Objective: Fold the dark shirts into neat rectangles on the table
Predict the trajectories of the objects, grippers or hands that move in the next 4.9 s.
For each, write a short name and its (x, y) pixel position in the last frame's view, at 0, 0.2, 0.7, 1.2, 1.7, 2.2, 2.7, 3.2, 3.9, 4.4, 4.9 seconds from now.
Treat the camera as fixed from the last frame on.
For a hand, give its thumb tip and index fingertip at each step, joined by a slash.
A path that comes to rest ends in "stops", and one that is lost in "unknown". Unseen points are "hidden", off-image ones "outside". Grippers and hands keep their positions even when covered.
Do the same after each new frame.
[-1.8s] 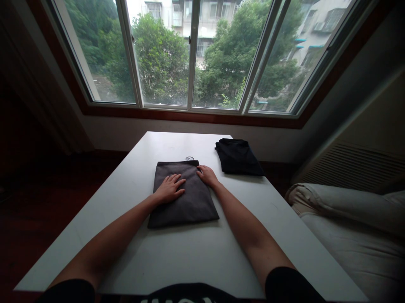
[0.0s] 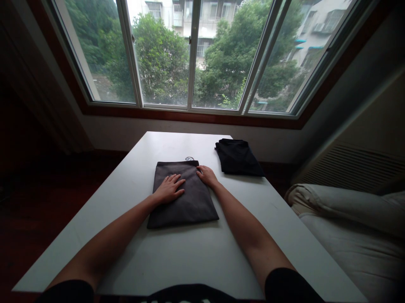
gray trousers: (182, 194) (182, 194) (182, 194) (182, 194) (182, 194) (182, 194) (182, 194) (182, 193) (206, 199) (243, 114) (241, 157)
right hand: (197, 172)/(196, 168) (197, 172)/(196, 168) (197, 172)/(196, 168) (197, 172)/(196, 168) (197, 172)/(196, 168) (198, 173)/(197, 168) (208, 227)/(199, 216) (210, 215)/(201, 211) (266, 158)/(261, 155) (318, 70)/(302, 90) (265, 171)/(263, 172)

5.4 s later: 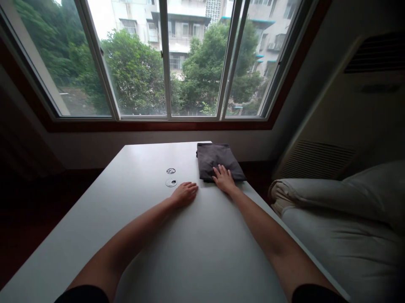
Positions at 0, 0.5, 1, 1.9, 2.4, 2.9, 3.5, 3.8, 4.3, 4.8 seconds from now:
left hand: (195, 194)/(199, 189) (169, 194)/(167, 184) (170, 199)/(169, 188) (170, 201)/(169, 191) (170, 201)/(169, 191) (173, 206)/(170, 192) stops
right hand: (215, 176)/(215, 168) (181, 194)/(181, 186) (177, 199)/(177, 189) (180, 203)/(178, 193) (179, 202)/(177, 194) (176, 206)/(176, 194) stops

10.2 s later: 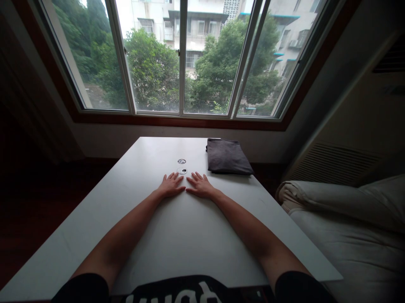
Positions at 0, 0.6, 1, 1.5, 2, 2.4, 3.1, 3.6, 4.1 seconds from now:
gray trousers: (228, 157) (228, 157) (228, 157) (228, 156) (211, 169) (196, 187) (200, 187) (195, 223) (195, 216)
left hand: (185, 188)/(184, 177) (182, 183)/(184, 180) (182, 182)/(182, 183) (181, 181)/(182, 183) (173, 172)/(175, 173) (179, 177)/(180, 172) (186, 210)/(186, 206) (203, 212)/(211, 200) (221, 268)/(227, 252)
right hand: (186, 191)/(187, 178) (193, 181)/(192, 177) (219, 165)/(224, 160) (224, 163)/(223, 163) (183, 182)/(182, 183) (175, 185)/(176, 187) (218, 167)/(220, 166) (200, 169)/(207, 168) (190, 183)/(192, 175)

